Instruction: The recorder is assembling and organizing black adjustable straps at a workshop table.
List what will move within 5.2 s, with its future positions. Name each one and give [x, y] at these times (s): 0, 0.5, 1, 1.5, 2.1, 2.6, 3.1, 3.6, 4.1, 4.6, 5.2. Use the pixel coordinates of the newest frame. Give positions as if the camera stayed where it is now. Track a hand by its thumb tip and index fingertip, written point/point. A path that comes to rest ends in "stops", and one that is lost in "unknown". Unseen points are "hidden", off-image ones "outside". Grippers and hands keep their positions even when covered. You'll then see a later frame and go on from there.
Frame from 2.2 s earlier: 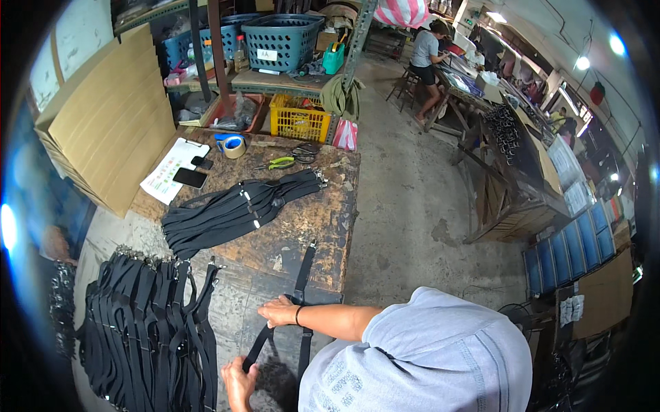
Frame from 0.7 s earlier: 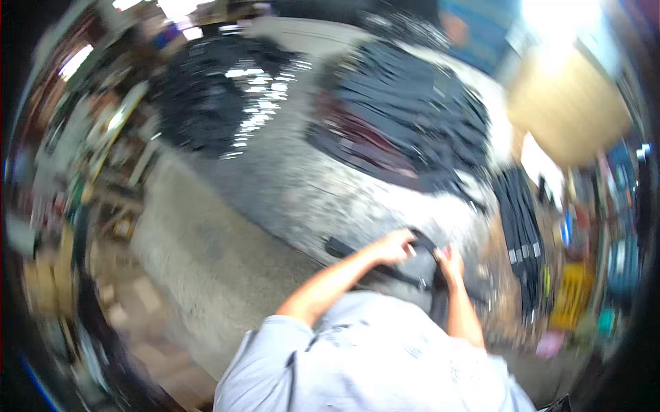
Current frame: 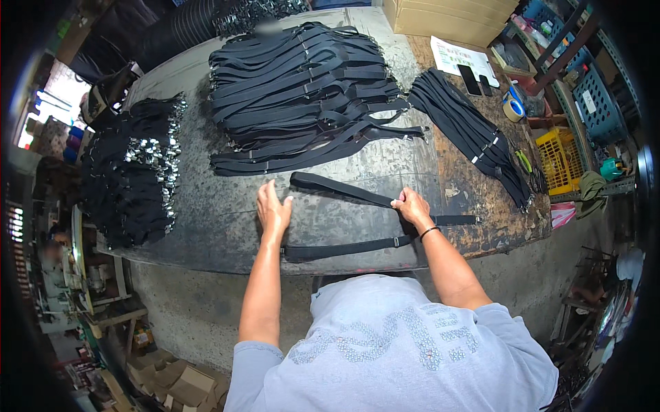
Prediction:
black Y-shaped suspenders: [382, 202] [381, 201] [380, 206] [384, 205] [371, 210] [368, 210] [359, 211] [355, 209] [353, 211] [357, 213] [387, 201]
left hand: [287, 196]/[274, 182] [337, 195]/[333, 191] [314, 206]/[312, 207] [331, 192]/[328, 173] [348, 218]/[342, 213] [323, 208]/[326, 198] [312, 209]/[327, 204] [288, 209]/[286, 214] [266, 214]/[263, 210] [253, 215]/[250, 215] [287, 213]/[284, 195]
right hand: [393, 203]/[404, 201] [394, 204]/[405, 203] [397, 208]/[408, 207] [400, 192]/[406, 190] [381, 187]/[396, 172] unknown

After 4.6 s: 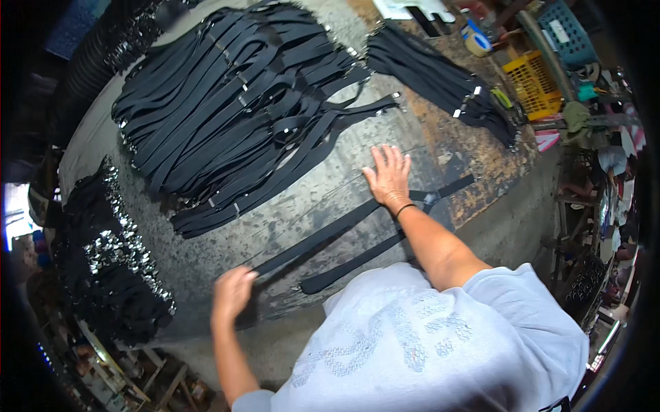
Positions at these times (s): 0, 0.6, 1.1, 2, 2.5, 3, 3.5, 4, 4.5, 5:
black Y-shaped suspenders: [353, 217] [375, 187] [427, 177] hidden [548, 205] [491, 145] [457, 77] [444, 83] [443, 83] hidden
black Y-shaped suspenders: [294, 172] [294, 172] hidden hidden hidden hidden hidden hidden hidden [306, 159]
left hand: [250, 275]/[246, 274] [280, 247]/[267, 230] [389, 200]/[378, 164] unknown
right hand: [364, 169]/[375, 148] [433, 198]/[437, 182] [450, 163]/[466, 147] unknown

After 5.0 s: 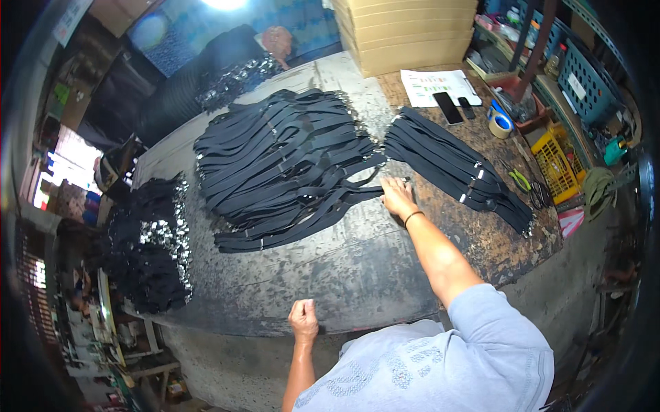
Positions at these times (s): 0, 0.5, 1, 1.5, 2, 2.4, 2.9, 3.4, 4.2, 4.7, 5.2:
black Y-shaped suspenders: [320, 221] [313, 228] [310, 277] [323, 276] [368, 284] [362, 288] [344, 292] [349, 292] [360, 288] [365, 293] [367, 294]
left hand: [309, 301]/[310, 304] [314, 302]/[298, 287] [315, 275]/[314, 245] [198, 278]/[197, 268] [289, 314]/[276, 303] [272, 297]/[263, 295] [311, 312]/[307, 309] [315, 314]/[313, 314] [312, 318]/[307, 307] [293, 321]/[287, 309] [298, 319]/[293, 309]
right hand: [384, 195]/[382, 182] [345, 255]/[339, 240] [357, 288]/[366, 275] [472, 239]/[475, 236] [447, 262]/[456, 259] [454, 259]/[461, 253] [343, 311]/[341, 303] [325, 312]/[326, 306] [341, 312]/[337, 301] [389, 297]/[388, 286] [389, 293]/[389, 280]

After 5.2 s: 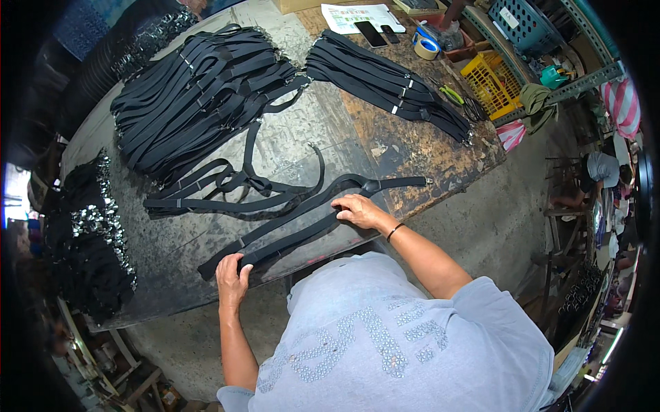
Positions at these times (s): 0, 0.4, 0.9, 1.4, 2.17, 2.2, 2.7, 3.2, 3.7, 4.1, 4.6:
black Y-shaped suspenders: [315, 221] [313, 224] [313, 226] [312, 228] [305, 239] [305, 239] [306, 236] [304, 242] [302, 244] [302, 248] [281, 252]
left hand: [248, 267]/[240, 256] [251, 277]/[242, 266] [293, 257]/[280, 239] [305, 244]/[299, 227] [280, 242]/[294, 248] [279, 243]/[294, 246] [270, 272]/[279, 278] [269, 289]/[274, 276] [242, 292]/[244, 289] [250, 318]/[235, 322] [176, 325]/[176, 329]
right hand: [338, 217]/[334, 204] [337, 216]/[340, 204] [338, 218]/[346, 206] [307, 198]/[311, 181] stops

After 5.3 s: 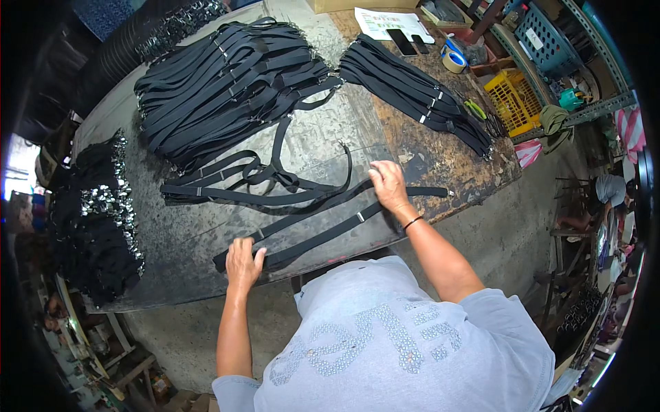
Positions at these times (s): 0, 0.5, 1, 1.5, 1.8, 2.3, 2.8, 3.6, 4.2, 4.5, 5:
black Y-shaped suspenders: [335, 225] [340, 213] [338, 209] [310, 203] [315, 207] [317, 207] [309, 210] [329, 199] [336, 196] [338, 192] [351, 190]
black Y-shaped suspenders: [268, 200] [272, 196] [261, 185] stops
left hand: [264, 249]/[252, 242] [294, 226]/[287, 215] [239, 257]/[231, 242] [273, 245]/[268, 239] [281, 242]/[275, 235] [292, 239]/[282, 228] [291, 228]/[285, 206] [237, 234]/[230, 222] [330, 203]/[331, 187] [322, 198]/[320, 186] [325, 197]/[328, 176]
right hand: [371, 173]/[373, 161] [354, 146]/[344, 132] [423, 191]/[428, 187] [312, 205]/[298, 191] [308, 215]/[298, 209] [324, 215]/[307, 195] [306, 224]/[302, 204] [341, 202]/[340, 189] [338, 202]/[339, 188] [351, 199]/[353, 186] [411, 190]/[417, 181]

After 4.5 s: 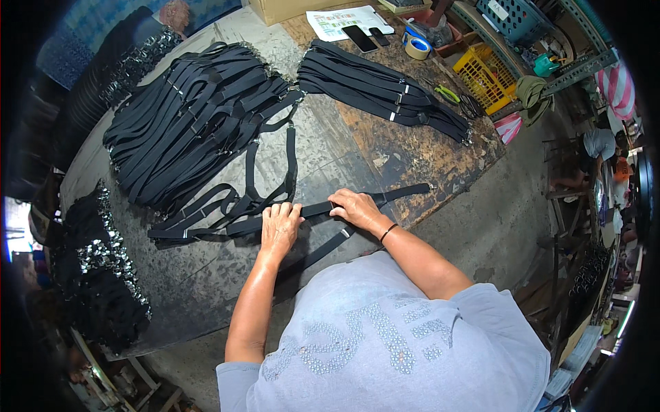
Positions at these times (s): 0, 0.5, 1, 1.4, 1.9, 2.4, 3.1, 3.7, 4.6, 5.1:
black Y-shaped suspenders: [318, 209] [331, 204] [332, 202] [330, 204] [327, 206] [329, 207] [331, 211] [325, 213] [315, 228] [295, 223]
left hand: [303, 218]/[299, 206] [307, 215]/[305, 195] [318, 207]/[316, 194] [321, 214]/[318, 200] [321, 214]/[318, 201] [324, 216]/[321, 202] [326, 220]/[324, 203] [305, 219]/[304, 216] [309, 247]/[305, 234] [257, 244]/[273, 262]
right hand: [332, 213]/[332, 199] [392, 192]/[397, 181] [397, 188]/[400, 177] [342, 209]/[338, 193] [333, 213]/[331, 199] [337, 209]/[336, 197] [338, 214]/[341, 199] [338, 210]/[346, 196] [316, 197]/[323, 173] unknown

